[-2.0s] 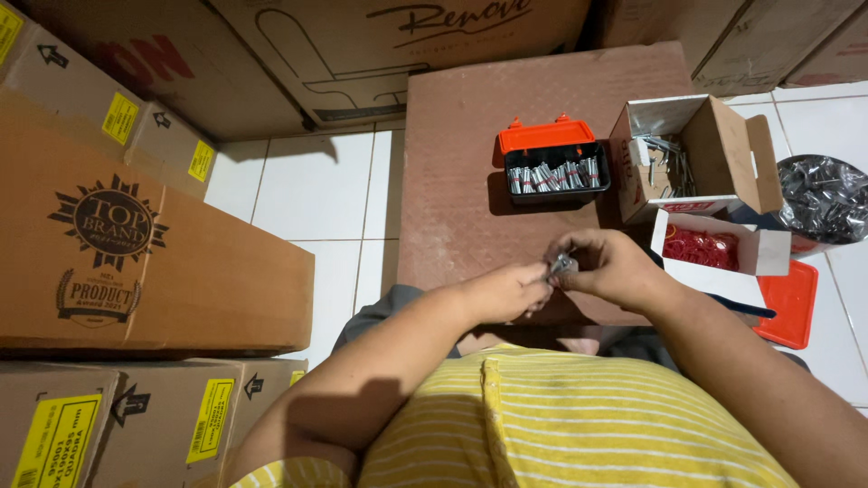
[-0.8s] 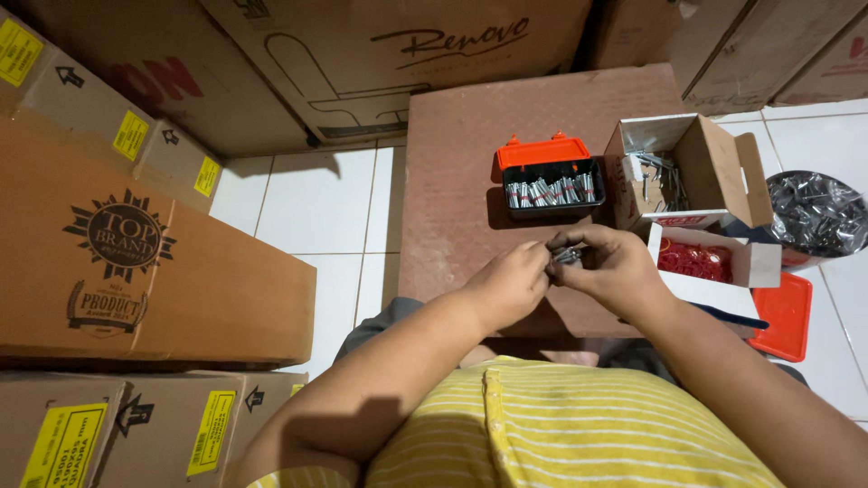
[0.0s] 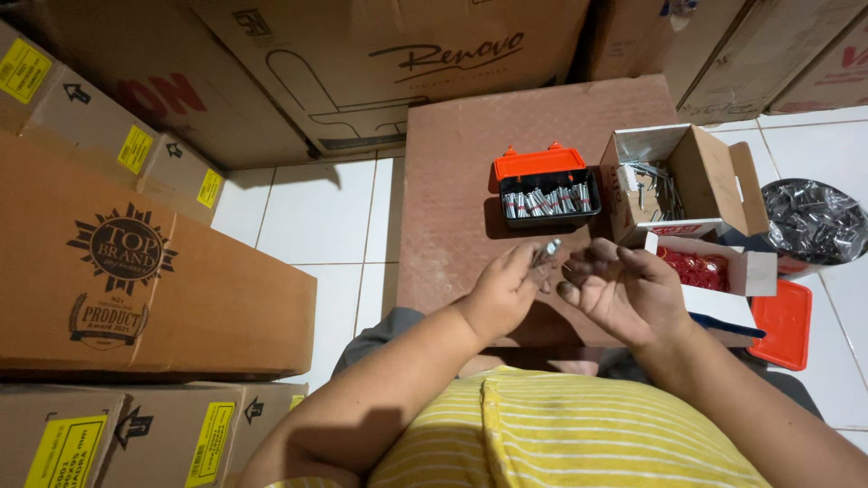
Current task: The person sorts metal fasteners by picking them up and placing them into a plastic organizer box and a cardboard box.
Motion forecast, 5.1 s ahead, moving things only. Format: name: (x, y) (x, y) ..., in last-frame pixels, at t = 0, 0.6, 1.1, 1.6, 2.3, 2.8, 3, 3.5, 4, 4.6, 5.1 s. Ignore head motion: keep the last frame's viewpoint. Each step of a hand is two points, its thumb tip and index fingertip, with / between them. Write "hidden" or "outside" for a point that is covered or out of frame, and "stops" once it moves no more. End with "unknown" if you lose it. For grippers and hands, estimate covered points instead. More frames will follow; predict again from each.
rubber-banded bundle of silver nails: (547, 252) (563, 274) (564, 274) (541, 252) (555, 272) (562, 277) (557, 273) (547, 261) (540, 266) (538, 275) (537, 283)
left hand: (545, 265)/(550, 259) (546, 289)/(539, 286) (552, 288)/(547, 294) (541, 267)/(542, 282) (531, 285)/(543, 260) (534, 292)/(536, 289) (538, 288)/(540, 284) (549, 273)/(549, 283) (544, 271)/(556, 272) (552, 281)/(553, 283) (549, 292)/(548, 292)
right hand: (623, 255)/(623, 266) (554, 285)/(555, 262) (557, 290)/(553, 264) (564, 278)/(565, 271) (573, 278)/(561, 243) (549, 295)/(555, 260) (556, 297)/(556, 256) (546, 272)/(540, 259) (536, 289)/(548, 251) (535, 298)/(542, 266) (535, 310)/(540, 280)

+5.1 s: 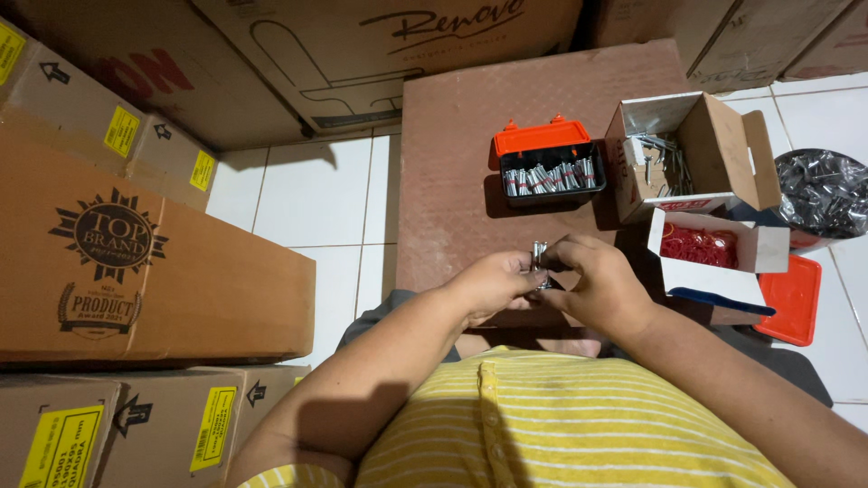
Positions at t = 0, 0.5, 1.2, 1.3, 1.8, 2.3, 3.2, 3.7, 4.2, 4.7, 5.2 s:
rubber-banded bundle of silver nails: (540, 264) (544, 273) (538, 248) (534, 244) (566, 165) hidden hidden hidden hidden hidden hidden
left hand: (553, 274)/(551, 273) (553, 278)/(545, 281) (536, 276)/(536, 239) (538, 279)/(537, 235) (509, 266)/(501, 240) (504, 277)/(498, 254) (506, 281)/(501, 257) (513, 259)/(512, 242) (530, 268)/(527, 248) stops
right hand: (538, 293)/(543, 262) (528, 297)/(544, 249) (533, 263)/(540, 256) (529, 256)/(539, 249) (569, 174)/(583, 168) (613, 121)/(615, 128) (656, 153)/(647, 148) (592, 186)/(587, 173) (539, 249)/(530, 238) (555, 245)/(546, 225) (543, 250)/(539, 238)

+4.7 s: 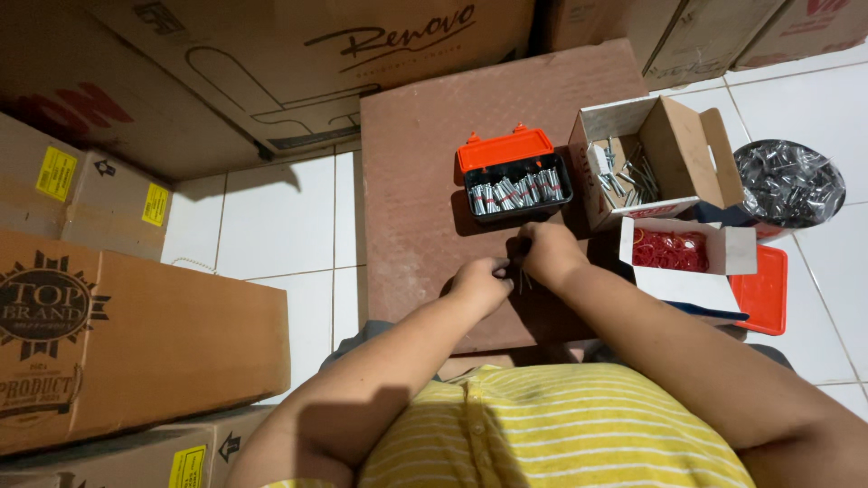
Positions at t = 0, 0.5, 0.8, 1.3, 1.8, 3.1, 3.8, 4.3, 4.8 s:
left hand: (512, 283)/(508, 263) (509, 286)/(505, 267) (510, 288)/(504, 267) (500, 287)/(501, 272) (503, 290)/(503, 274) (518, 276)/(512, 268) (522, 281)/(517, 270) (492, 287)/(488, 264) (494, 285)/(489, 263)
right hand: (528, 259)/(517, 238) (516, 264)/(511, 252) (529, 234)/(515, 231) (607, 171)/(597, 152) (625, 168)/(623, 170) (534, 277)/(535, 266) (541, 245)/(541, 232) (625, 184)/(631, 187) (617, 173)/(622, 180)

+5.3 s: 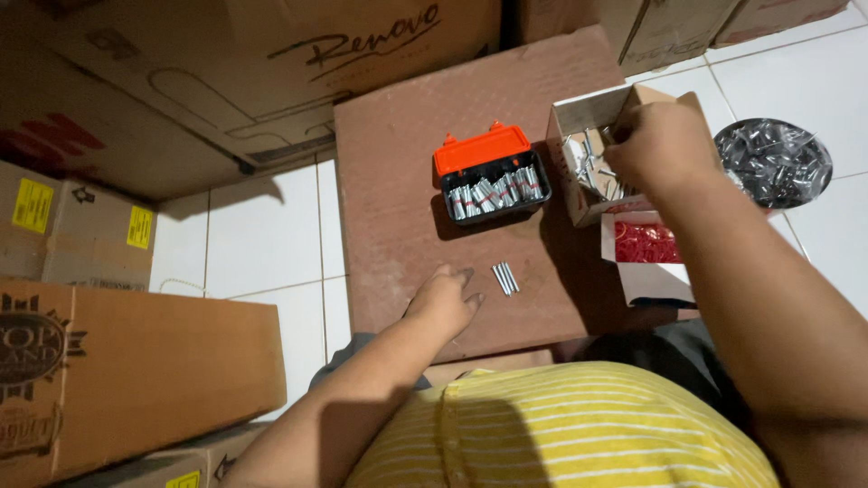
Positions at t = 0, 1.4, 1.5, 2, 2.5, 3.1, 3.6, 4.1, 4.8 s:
left hand: (482, 296)/(472, 272) (497, 300)/(495, 283) (497, 296)/(496, 280) (501, 289)/(494, 280) (488, 288)/(482, 279) (488, 288)/(485, 280) (490, 294)/(485, 285) (490, 300)/(488, 284) (504, 288)/(496, 273)
right hand: (615, 164)/(607, 149) (529, 275)/(529, 264) (525, 275)/(525, 265) (529, 244)/(526, 227) (598, 172)/(609, 174) (595, 167)/(600, 172) (540, 230)/(544, 209) (519, 272)/(521, 253) (525, 289)/(517, 274)

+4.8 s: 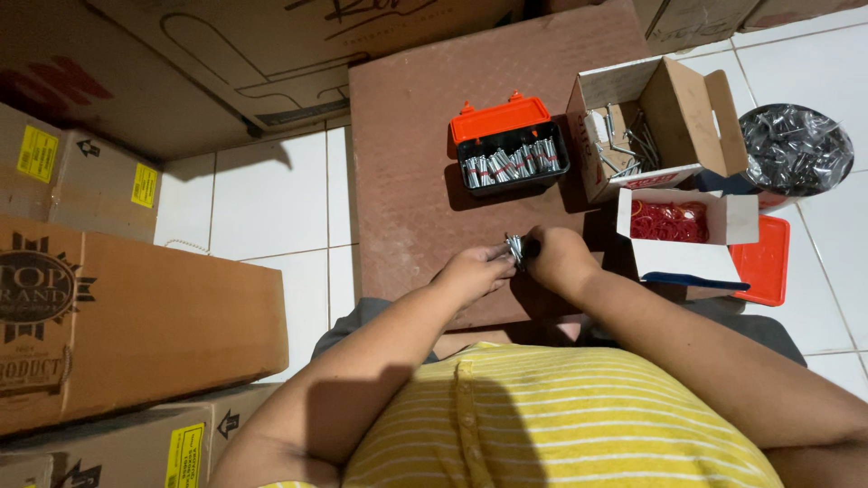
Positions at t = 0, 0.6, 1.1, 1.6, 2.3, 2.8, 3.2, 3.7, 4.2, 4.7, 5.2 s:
left hand: (516, 260)/(507, 247) (509, 256)/(506, 244) (494, 264)/(491, 249) (495, 269)/(491, 252) (496, 270)/(491, 253) (497, 272)/(491, 255) (507, 266)/(503, 257) (507, 259)/(501, 251) stops
right hand: (537, 262)/(529, 248) (626, 128)/(635, 122) (618, 161)/(621, 166) (615, 154)/(622, 159) (622, 152)/(626, 157) (620, 143)/(621, 131) (547, 223)/(544, 209) (511, 249)/(517, 235) (512, 246)/(501, 223) (530, 249)/(532, 240) (514, 256)/(516, 253)

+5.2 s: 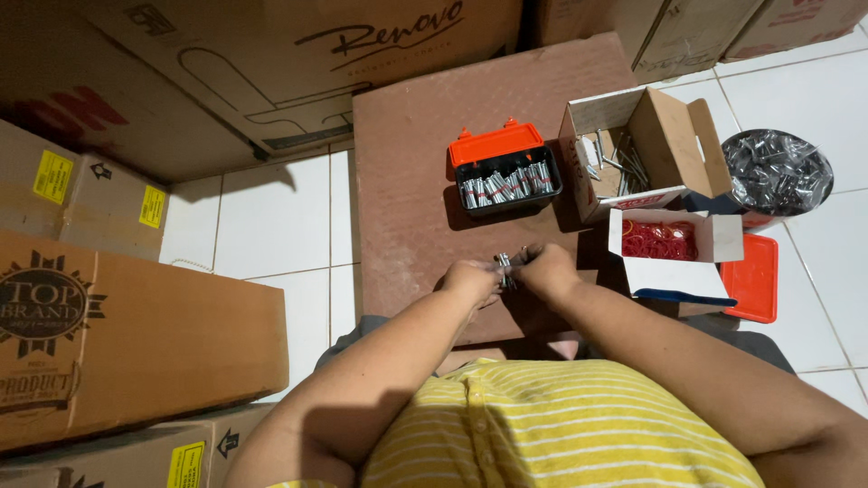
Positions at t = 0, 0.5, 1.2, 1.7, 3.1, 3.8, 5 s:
loose bunch of silver nails: (505, 271) (504, 270) (508, 268) (508, 268) (490, 263) (471, 275) (484, 284)
left hand: (509, 275)/(495, 264) (508, 274)/(500, 264) (510, 275)/(503, 262) (510, 272)/(503, 261) (500, 257)/(494, 249) (476, 260)/(481, 265) (496, 285)/(484, 292)
right hand: (512, 271)/(513, 268) (505, 272)/(511, 262) (510, 275)/(515, 263) (504, 271)/(512, 257) (499, 261)/(498, 250) (480, 322)/(464, 235) (476, 331)/(464, 266)

